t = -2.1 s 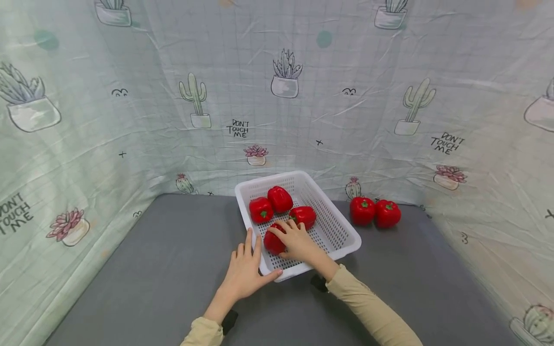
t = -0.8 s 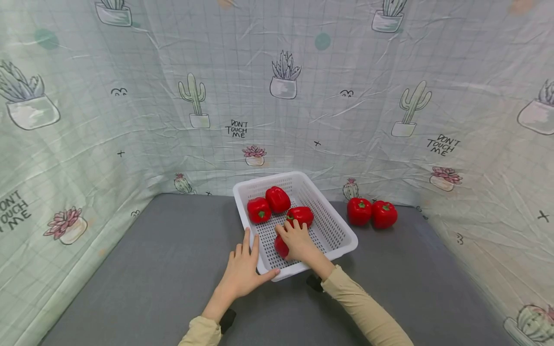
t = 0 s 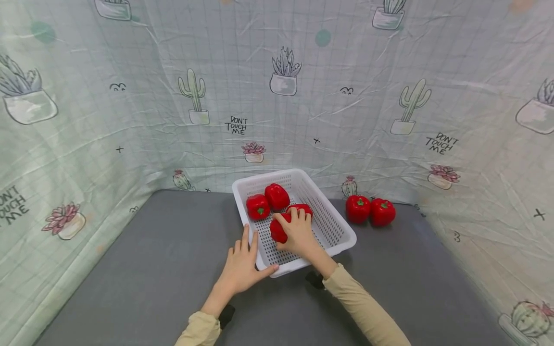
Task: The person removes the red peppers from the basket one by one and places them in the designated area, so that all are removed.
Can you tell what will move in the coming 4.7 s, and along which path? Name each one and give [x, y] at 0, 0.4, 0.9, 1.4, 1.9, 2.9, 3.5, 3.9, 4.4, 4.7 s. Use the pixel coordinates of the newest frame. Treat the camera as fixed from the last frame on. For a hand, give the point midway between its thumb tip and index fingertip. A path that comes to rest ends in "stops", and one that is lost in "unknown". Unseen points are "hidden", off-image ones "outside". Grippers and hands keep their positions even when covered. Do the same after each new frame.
red bell pepper: [281, 229] [289, 229] [297, 233] [310, 234] [324, 233] [347, 230] [362, 228] [369, 226] [375, 225] [374, 225]
right hand: [274, 230] [280, 231] [287, 236] [303, 238] [315, 234] [338, 230] [355, 227] [363, 224] [367, 223] [367, 221]

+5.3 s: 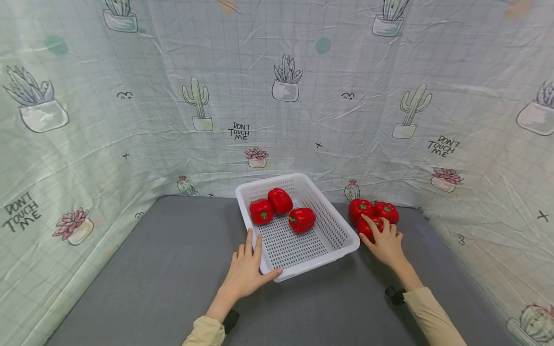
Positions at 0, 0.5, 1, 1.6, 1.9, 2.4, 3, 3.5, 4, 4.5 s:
right hand: [362, 227] [360, 228] [360, 231] [363, 233] [363, 233] [362, 231] [356, 219] [343, 201] [323, 184] [306, 178]

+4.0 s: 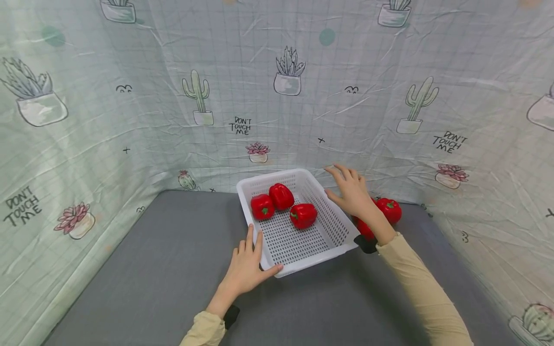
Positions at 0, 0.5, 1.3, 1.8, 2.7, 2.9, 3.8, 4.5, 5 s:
right hand: [325, 181] [308, 175] [294, 193] [293, 208] [295, 217] [298, 218] [299, 219] [296, 213] [295, 211]

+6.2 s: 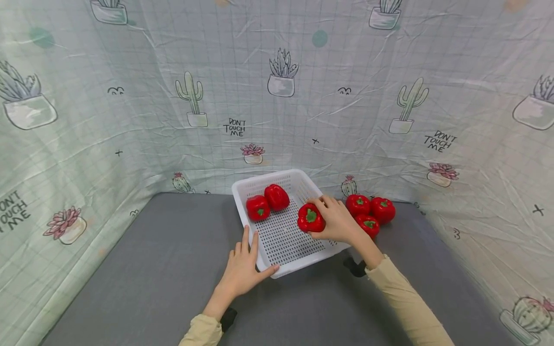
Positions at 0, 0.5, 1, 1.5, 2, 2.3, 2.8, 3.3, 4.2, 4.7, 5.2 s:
red bell pepper: [312, 218] [318, 224] [331, 228] [349, 231] [363, 234] [370, 234] [384, 233] [395, 233] [397, 229] [395, 227] [393, 227]
right hand: [308, 219] [315, 225] [326, 228] [345, 231] [359, 233] [368, 235] [381, 233] [394, 230] [398, 224] stops

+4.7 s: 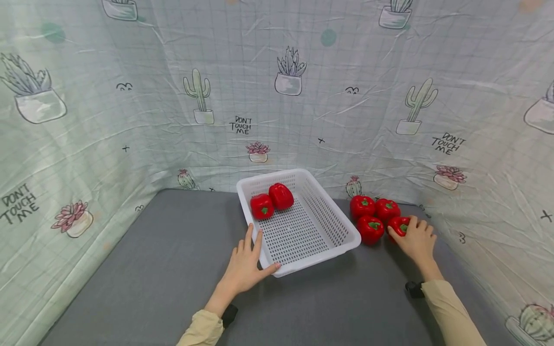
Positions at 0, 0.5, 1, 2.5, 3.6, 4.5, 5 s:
right hand: [401, 225] [398, 225] [396, 224] [396, 226] [352, 199] [302, 175] [287, 175]

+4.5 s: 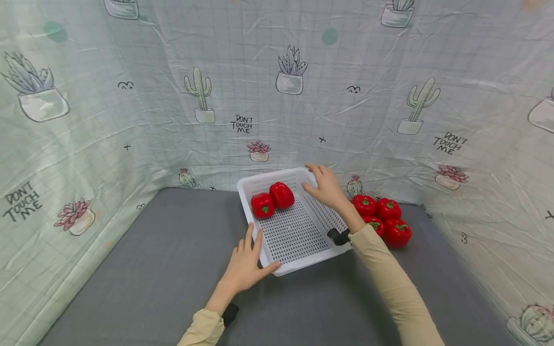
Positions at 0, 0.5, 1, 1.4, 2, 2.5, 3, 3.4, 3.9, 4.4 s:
red bell pepper: [281, 195] [281, 195] [281, 195] [280, 195] [281, 196] [282, 198] [284, 194] [290, 187] [292, 187] [299, 190]
right hand: [302, 174] [288, 174] [283, 181] [278, 186] [279, 194] [280, 196] [281, 193] [285, 187] [286, 187] [294, 191]

